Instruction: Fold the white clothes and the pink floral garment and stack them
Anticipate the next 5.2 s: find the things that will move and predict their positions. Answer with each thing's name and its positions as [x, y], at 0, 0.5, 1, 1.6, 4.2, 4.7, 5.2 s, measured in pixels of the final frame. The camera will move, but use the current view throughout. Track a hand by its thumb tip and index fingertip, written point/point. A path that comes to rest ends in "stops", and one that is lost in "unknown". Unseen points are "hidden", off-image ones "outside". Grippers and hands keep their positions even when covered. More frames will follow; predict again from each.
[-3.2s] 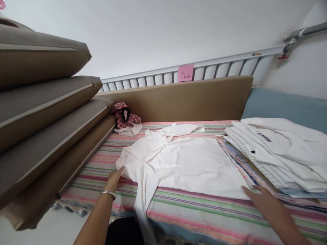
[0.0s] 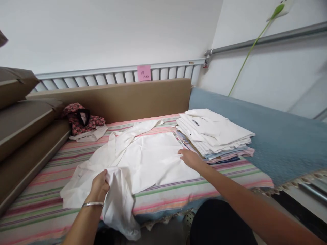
white long-sleeved shirt: [137, 162] [139, 163] [137, 166] [126, 163] [136, 166] [125, 166] [130, 167]
left hand: [108, 170]/[108, 168] [110, 169]/[110, 169] [98, 184]/[99, 181] [80, 196]/[84, 182] [75, 196]/[77, 201] unknown
right hand: [182, 156]/[178, 154] [154, 210]/[149, 208] unknown

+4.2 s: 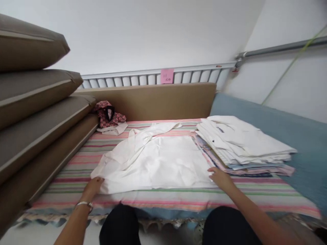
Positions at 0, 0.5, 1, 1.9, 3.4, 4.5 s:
white long-sleeved shirt: [153, 162] [142, 160] [148, 162] [156, 161] [152, 161] [141, 159]
right hand: [209, 174]/[204, 171] [199, 167]/[196, 155] [197, 161]/[196, 159] [201, 162]/[201, 157] [179, 154]/[176, 153] [150, 154]/[150, 153]

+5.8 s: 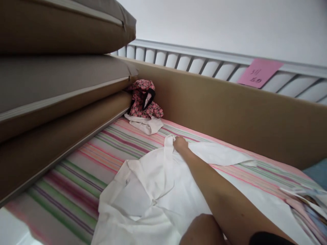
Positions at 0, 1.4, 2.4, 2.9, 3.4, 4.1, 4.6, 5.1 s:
white long-sleeved shirt: [186, 201] [179, 192] [197, 207] [194, 211] [219, 223] outside outside [189, 228]
left hand: [229, 231]/[224, 231] [248, 227]/[239, 218] unknown
right hand: [175, 139]/[174, 138] [240, 154]/[238, 155] [266, 199]/[250, 188] [273, 197]/[264, 191] [284, 201]/[277, 198] outside outside outside

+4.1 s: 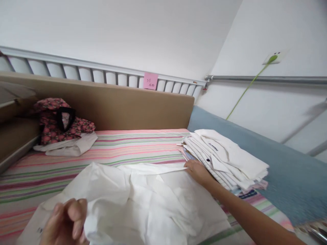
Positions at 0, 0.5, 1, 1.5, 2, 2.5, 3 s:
white long-sleeved shirt: [135, 204] [129, 217] [132, 214] [114, 218] [103, 221] [94, 226] [116, 235]
left hand: [73, 198]/[78, 215] [47, 232]/outside unknown
right hand: [187, 168]/[184, 169] [189, 169]/[186, 169] [193, 172]/[189, 172] [128, 177]/[125, 179] [75, 183]/[79, 177] [66, 181]/[69, 181] [127, 171]/[127, 163]

